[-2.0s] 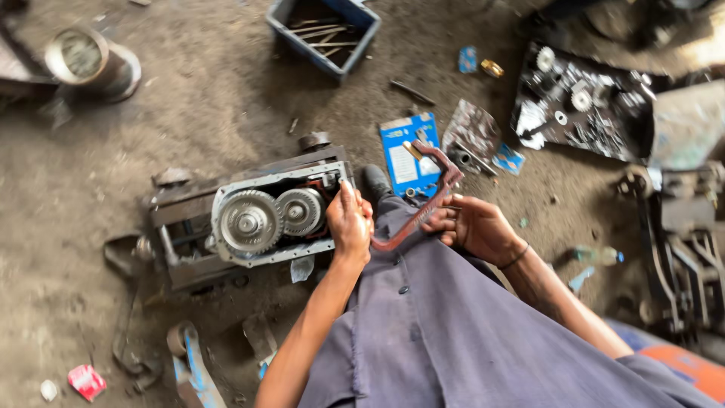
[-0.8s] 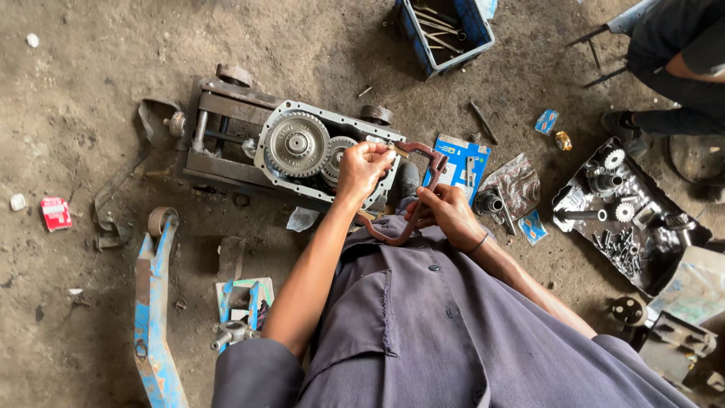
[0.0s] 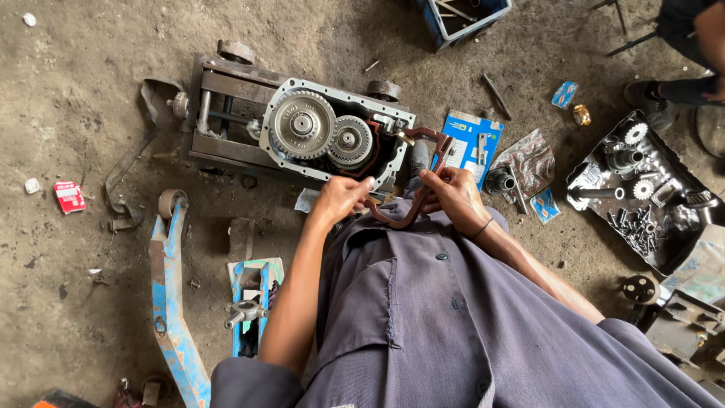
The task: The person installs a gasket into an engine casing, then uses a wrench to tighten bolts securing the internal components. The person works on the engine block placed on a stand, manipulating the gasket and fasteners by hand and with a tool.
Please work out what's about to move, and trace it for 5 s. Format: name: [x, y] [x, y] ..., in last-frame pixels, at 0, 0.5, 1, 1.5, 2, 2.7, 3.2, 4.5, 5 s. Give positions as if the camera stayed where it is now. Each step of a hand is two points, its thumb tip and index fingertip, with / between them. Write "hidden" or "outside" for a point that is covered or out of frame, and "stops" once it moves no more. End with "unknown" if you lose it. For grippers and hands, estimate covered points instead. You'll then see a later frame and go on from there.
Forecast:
red-brown curved shift fork: [428, 181] [428, 187] [431, 186] [384, 193] [354, 193] [358, 194] [357, 194] [355, 185] [358, 174]
left hand: [370, 182]/[366, 197] [379, 197]/[366, 202] [372, 192]/[367, 200] [307, 288]/[310, 294] [333, 375]/[336, 373] [341, 371]/[342, 366] [341, 375]/[340, 366] [342, 374]/[343, 366] [317, 286]/[309, 280]
right hand: [424, 171]/[424, 181] [423, 175]/[423, 186] [426, 177]/[425, 187] [375, 186]/[387, 193] [345, 185]/[365, 182] [350, 188]/[367, 191] [350, 188]/[367, 190] [348, 182]/[364, 183] [349, 177]/[359, 178]

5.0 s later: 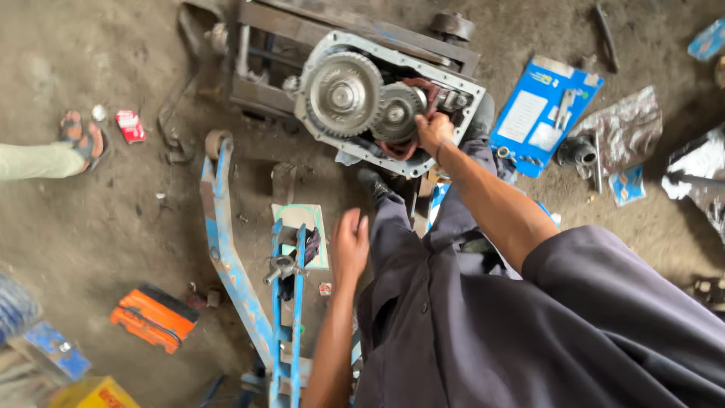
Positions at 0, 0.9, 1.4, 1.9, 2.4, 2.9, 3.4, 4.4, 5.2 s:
red-brown curved shift fork: [426, 113] [421, 99] [426, 99] [425, 101] [424, 107] [423, 113] [422, 119] [432, 106] [426, 106]
flat slotted steel plate: [564, 109] [564, 109] [564, 109] [564, 109] [564, 109] [576, 107] [603, 131] [497, 115] [492, 110]
left hand: [364, 223]/[356, 215] [424, 115]/[407, 80] [421, 113]/[403, 82] [424, 118]/[406, 87] [409, 153]/[396, 115] [416, 156]/[404, 120] [420, 138]/[405, 102] [410, 133]/[406, 101] [408, 128]/[401, 101]
right hand: [415, 114]/[425, 118] [423, 116]/[419, 125] [419, 119]/[423, 121] [453, 139]/[446, 135] [581, 99]/[599, 96] [586, 78]/[600, 81] [600, 91]/[614, 66] [451, 123]/[471, 99] [441, 120]/[447, 101]

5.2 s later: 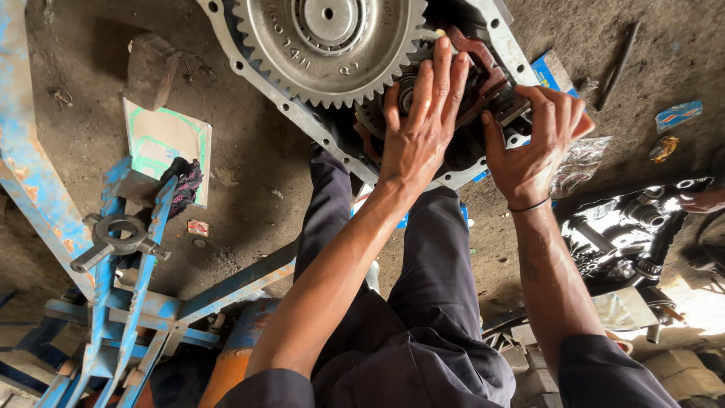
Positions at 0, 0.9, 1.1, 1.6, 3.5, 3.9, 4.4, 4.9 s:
flat slotted steel plate: [515, 111] [501, 111] [499, 108] [497, 114] hidden [491, 75] [529, 55] [577, 31]
left hand: [433, 104]/[456, 60] [439, 109]/[452, 101] [442, 110]/[453, 102] [442, 119]/[459, 109] [445, 121]/[468, 101] [452, 132]/[468, 117] [432, 133]/[460, 112] [432, 132]/[451, 120]
right hand: [487, 117]/[519, 96] [489, 116]/[523, 96] [491, 117]/[523, 94] [495, 118]/[527, 98] [568, 60]/[554, 44] [519, 90]/[501, 67] [509, 85]/[482, 68] [554, 57]/[552, 48]

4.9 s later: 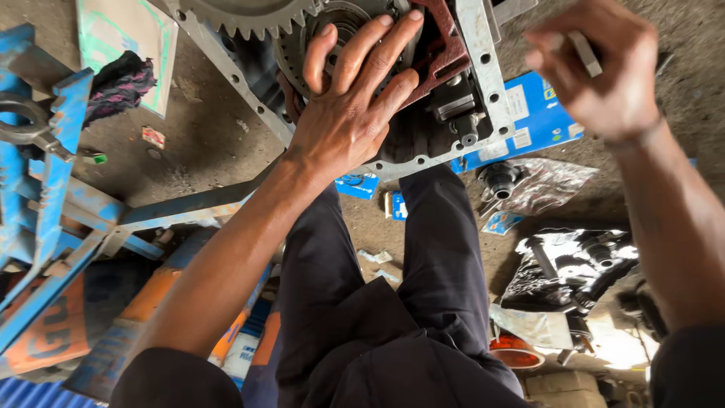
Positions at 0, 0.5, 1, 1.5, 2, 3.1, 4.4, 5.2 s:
red-brown curved shift fork: [446, 61] [444, 60] [439, 71] [436, 77] [437, 73] [451, 67] [449, 68] [444, 66]
flat slotted steel plate: [583, 53] [616, 55] [521, 51] hidden hidden hidden hidden hidden
left hand: [370, 101]/[392, 92] [373, 102]/[388, 91] [366, 103]/[396, 84] [369, 107]/[398, 84] [366, 105]/[401, 81] [379, 96]/[399, 91] [373, 106]/[399, 83] [371, 104]/[400, 81]
right hand: [531, 55]/[532, 43] [455, 105]/[500, 66] [501, 71]/[491, 44] [478, 91]/[456, 63] [457, 112]/[438, 76] [468, 99]/[454, 75] [467, 82]/[446, 72] [456, 82]/[448, 63]

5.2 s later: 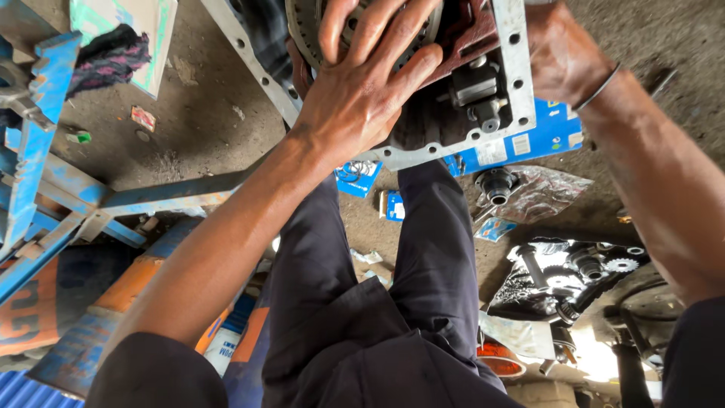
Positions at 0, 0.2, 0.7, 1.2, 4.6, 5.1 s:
red-brown curved shift fork: [470, 43] [469, 46] [465, 43] [469, 48] [479, 65] [488, 56]
flat slotted steel plate: hidden hidden [591, 19] [549, 15] [588, 35] [611, 144]
left hand: [388, 82]/[421, 57] [388, 84]/[415, 65] [389, 75]/[410, 69] [391, 77]/[413, 73] [408, 98]/[423, 85] [409, 93]/[433, 77]
right hand: [478, 64]/[471, 43] [495, 49]/[492, 35] outside outside [624, 46]/[642, 45] [565, 179]/[610, 170]

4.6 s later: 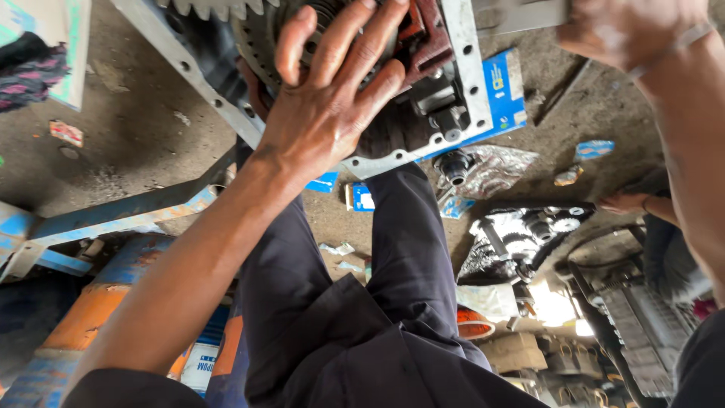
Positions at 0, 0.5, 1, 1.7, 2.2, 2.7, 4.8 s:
red-brown curved shift fork: [428, 54] [436, 44] [448, 37] [488, 4] outside [475, 21] [445, 36]
flat slotted steel plate: [532, 14] [561, 126] [549, 140] [513, 75] [534, 18] hidden hidden
left hand: [358, 95]/[372, 80] [358, 89]/[382, 70] [378, 66]/[391, 57] [418, 39]/[447, 10] [415, 33]/[453, 0] [416, 48]/outside [418, 43]/[441, 11]
right hand: [566, 23]/[583, 22] [521, 163]/[562, 150] [585, 181]/[602, 159] [542, 84]/[548, 77] [534, 14]/[556, 13] [531, 22]/[545, 28] unknown

